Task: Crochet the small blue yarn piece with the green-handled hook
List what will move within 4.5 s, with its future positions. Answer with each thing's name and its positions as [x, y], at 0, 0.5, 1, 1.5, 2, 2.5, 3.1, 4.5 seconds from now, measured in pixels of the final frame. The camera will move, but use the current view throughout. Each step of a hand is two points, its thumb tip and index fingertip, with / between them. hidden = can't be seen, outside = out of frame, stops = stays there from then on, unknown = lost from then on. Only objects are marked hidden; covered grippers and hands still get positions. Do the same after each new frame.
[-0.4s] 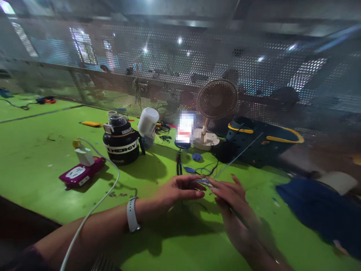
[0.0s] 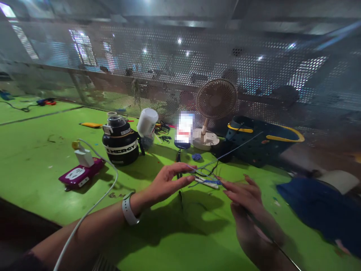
green-handled crochet hook: [255, 221] [231, 225] [228, 221] [226, 224] [222, 224] [233, 220] [235, 217] [232, 218]
small blue yarn piece: [210, 182] [199, 188] [198, 187] [199, 187] [200, 190] [199, 189] [194, 184] [200, 186]
left hand: [196, 179]/[199, 171] [203, 195]/[200, 164] [203, 191]/[199, 167] [201, 189]/[196, 164] [203, 192]/[198, 166] [199, 191]/[202, 168] [192, 185]/[199, 166] [200, 190]/[199, 169]
right hand: [228, 201]/[221, 198] [210, 207]/[202, 202] [209, 205]/[202, 195] [209, 206]/[200, 193] [207, 203]/[198, 192] [212, 207]/[207, 196] [216, 207]/[209, 197] [211, 204]/[204, 194]

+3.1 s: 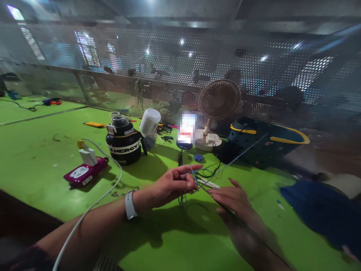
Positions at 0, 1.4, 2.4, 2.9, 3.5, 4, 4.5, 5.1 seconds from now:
green-handled crochet hook: [238, 219] [235, 220] [233, 216] [231, 216] [231, 215] [230, 213] [227, 216] [230, 217]
small blue yarn piece: [196, 184] [202, 187] [203, 186] [203, 187] [202, 187] [202, 188] [203, 189] [199, 185]
left hand: [195, 186]/[201, 166] [202, 191]/[201, 170] [203, 191]/[199, 171] [202, 189]/[199, 171] [201, 190]/[198, 171] [203, 192]/[199, 171] [203, 193]/[202, 173] [199, 187]/[199, 172]
right hand: [219, 209]/[212, 198] [214, 205]/[207, 195] [212, 203]/[207, 190] [210, 202]/[205, 191] [209, 202]/[204, 190] [209, 203]/[204, 192] stops

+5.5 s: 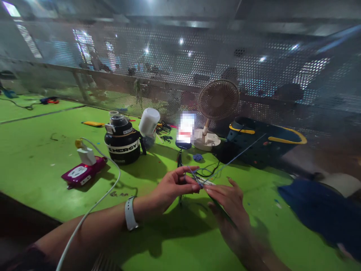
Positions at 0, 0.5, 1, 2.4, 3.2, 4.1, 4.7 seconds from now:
green-handled crochet hook: [226, 215] [230, 210] [232, 209] [226, 214] [231, 215] [237, 202] [233, 215]
small blue yarn piece: [201, 185] [203, 188] [201, 185] [202, 191] [196, 181] stops
left hand: [201, 189]/[199, 169] [202, 193]/[200, 173] [201, 189]/[198, 170] [202, 193]/[201, 172] [194, 185]/[197, 168] stops
right hand: [210, 202]/[205, 192] [213, 202]/[207, 190] [213, 198]/[207, 190] [209, 203]/[204, 191] [213, 204]/[207, 196] [217, 197]/[210, 191] [213, 201]/[206, 194]

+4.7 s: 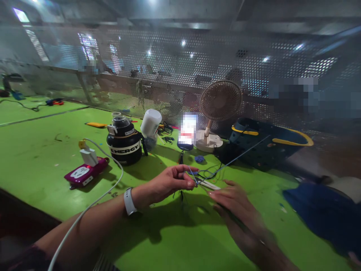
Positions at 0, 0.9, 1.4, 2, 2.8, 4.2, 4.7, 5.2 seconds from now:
green-handled crochet hook: [237, 220] [237, 205] [241, 195] [231, 218] [232, 217] [228, 220] [238, 216] [247, 205]
small blue yarn piece: [196, 183] [197, 186] [197, 189] [199, 182] [202, 184] [203, 191] [199, 183] [198, 183]
left hand: [195, 186]/[198, 171] [195, 187]/[199, 175] [195, 191]/[200, 178] [198, 185]/[198, 170] [201, 190]/[200, 170] [203, 193]/[204, 174] [197, 184]/[199, 170] [196, 183]/[200, 172]
right hand: [215, 205]/[208, 197] [218, 199]/[212, 192] [223, 191]/[214, 192] [214, 206]/[205, 196] [215, 206]/[209, 195] [213, 202]/[205, 192] [218, 204]/[211, 194] [224, 197]/[217, 190]

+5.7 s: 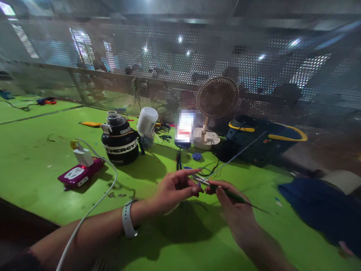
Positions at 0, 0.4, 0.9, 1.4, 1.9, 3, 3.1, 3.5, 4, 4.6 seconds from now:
green-handled crochet hook: [233, 196] [223, 212] [231, 210] [246, 217] [269, 222] hidden hidden hidden hidden hidden
small blue yarn piece: [199, 186] [201, 186] [206, 185] [209, 187] [216, 185] [286, 177] [297, 176] [299, 177] [272, 177] [320, 173]
left hand: [200, 192]/[202, 171] [202, 192]/[202, 169] [202, 192]/[203, 173] [196, 191]/[200, 162] [175, 152]/[183, 164] [219, 221]/[220, 189] [227, 213]/[224, 186] [245, 202]/[236, 190] [248, 197]/[244, 191] [182, 158]/[181, 164]
right hand: [215, 188]/[207, 184] [209, 200]/[202, 188] [214, 196]/[208, 187] [222, 200]/[214, 189] [235, 197]/[231, 189] unknown

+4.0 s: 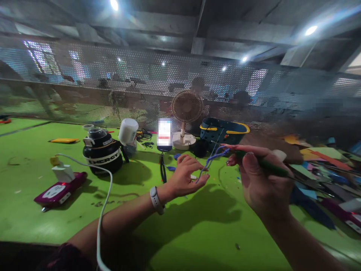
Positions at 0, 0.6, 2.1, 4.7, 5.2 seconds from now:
green-handled crochet hook: [269, 166] [300, 165] [233, 194] [213, 196] [205, 199]
small blue yarn piece: [215, 157] [238, 150] [189, 182] [191, 195] hidden
left hand: [208, 176]/[208, 173] [163, 159]/[163, 165] unknown
right hand: [243, 157]/[238, 149] [278, 149]/[279, 146] [209, 184]/[205, 178] [198, 191]/[193, 194] unknown

